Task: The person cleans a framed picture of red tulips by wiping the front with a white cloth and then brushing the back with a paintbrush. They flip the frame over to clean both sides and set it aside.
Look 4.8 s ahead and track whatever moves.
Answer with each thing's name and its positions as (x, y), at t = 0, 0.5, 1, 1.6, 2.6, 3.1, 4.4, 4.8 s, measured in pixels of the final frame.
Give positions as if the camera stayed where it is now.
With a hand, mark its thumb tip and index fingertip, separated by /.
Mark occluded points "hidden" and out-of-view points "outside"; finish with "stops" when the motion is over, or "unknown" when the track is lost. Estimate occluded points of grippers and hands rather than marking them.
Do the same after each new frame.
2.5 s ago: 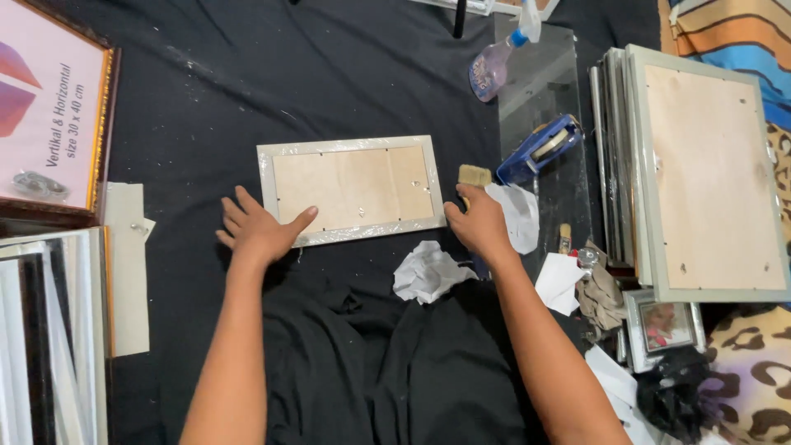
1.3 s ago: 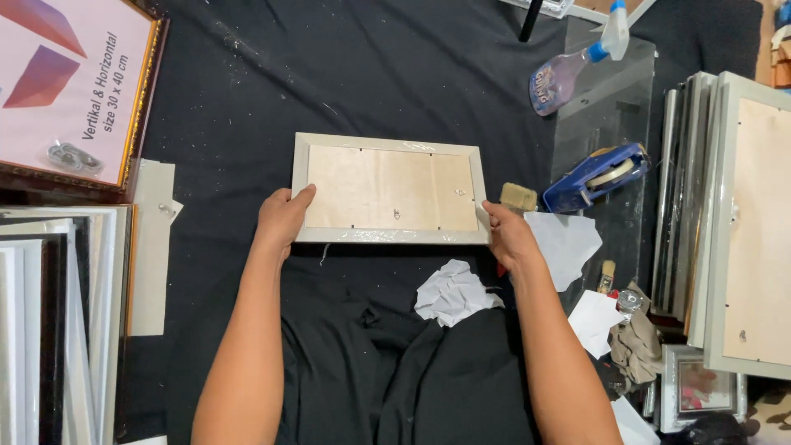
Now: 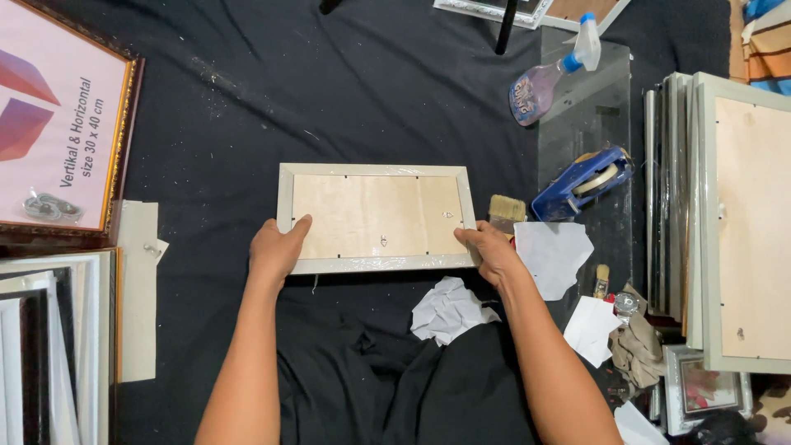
beige picture frame with red tulip print: (376, 218) (377, 212) (387, 202) (395, 195) (382, 236) (374, 218) (383, 220) (381, 217)
wide paintbrush with red-tipped handle: (504, 215) (504, 215) (504, 215) (504, 215) (504, 215) (504, 215) (529, 214) (508, 228)
left hand: (313, 214)/(273, 224) (301, 204)/(277, 218) (261, 205)/(291, 199) (305, 211)/(297, 193) (328, 213)/(305, 216) (305, 215)/(271, 187) (381, 292)/(362, 240) (395, 290)/(382, 247)
right hand: (451, 231)/(459, 228) (461, 225)/(464, 216) (490, 220)/(482, 199) (475, 224)/(496, 191) (447, 219)/(479, 199) (450, 216)/(483, 184) (525, 214)/(514, 207) (516, 209)/(513, 223)

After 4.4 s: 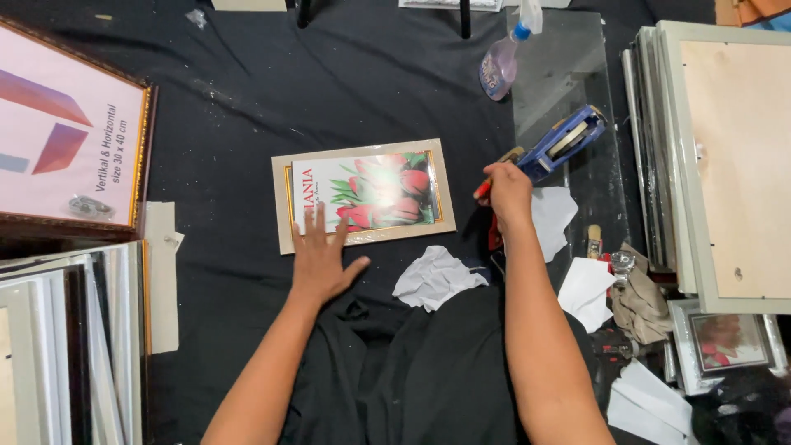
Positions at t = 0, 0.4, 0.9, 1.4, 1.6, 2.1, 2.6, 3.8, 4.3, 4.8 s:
beige picture frame with red tulip print: (363, 195) (364, 195) (363, 194) (356, 192) (356, 193) (355, 192) (347, 191) (350, 192) (360, 194) (358, 193)
wide paintbrush with red-tipped handle: (498, 174) (476, 188) (453, 186) (434, 178) (411, 193) (268, 191) (458, 193) (500, 227) stops
left hand: (368, 261)/(345, 214) (383, 262)/(369, 223) (382, 258)/(371, 222) (322, 221)/(286, 197) (320, 224)/(269, 203) (309, 225)/(270, 200) (328, 226)/(268, 201) (307, 216)/(265, 199) (302, 201)/(267, 203) (294, 182)/(286, 202)
right hand: (494, 175)/(484, 170) (480, 168)/(481, 183) (450, 179)/(451, 178) (439, 177)/(439, 167) (403, 198)/(406, 183) (269, 196)/(266, 188) (453, 172)/(450, 170) (456, 210)/(489, 182) (430, 201)/(451, 201) (433, 204)/(452, 195)

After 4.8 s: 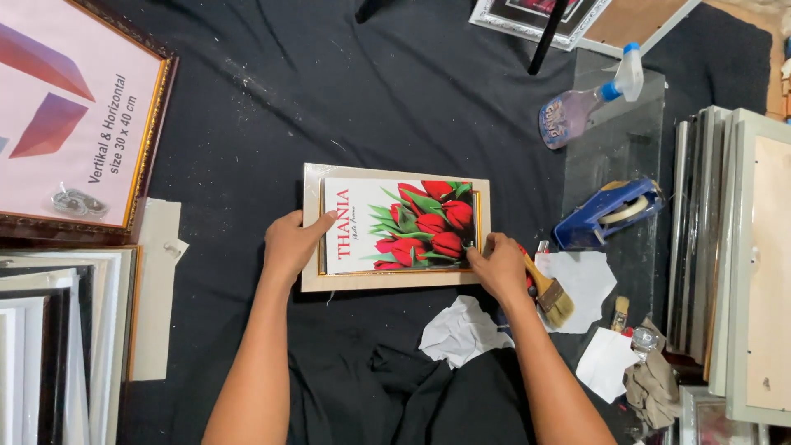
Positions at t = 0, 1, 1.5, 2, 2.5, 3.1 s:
beige picture frame with red tulip print: (397, 227) (399, 227) (408, 219) (362, 174) (257, 137) (220, 106)
left hand: (336, 213)/(319, 229) (346, 210)/(340, 216) (344, 205)/(338, 210) (296, 202)/(293, 194) (213, 207)/(218, 207) (157, 180)/(182, 165)
right hand: (471, 250)/(489, 241) (446, 278)/(446, 223) (427, 289)/(420, 239) (401, 217)/(386, 192) (338, 177)/(308, 154) (302, 141)/(292, 112)

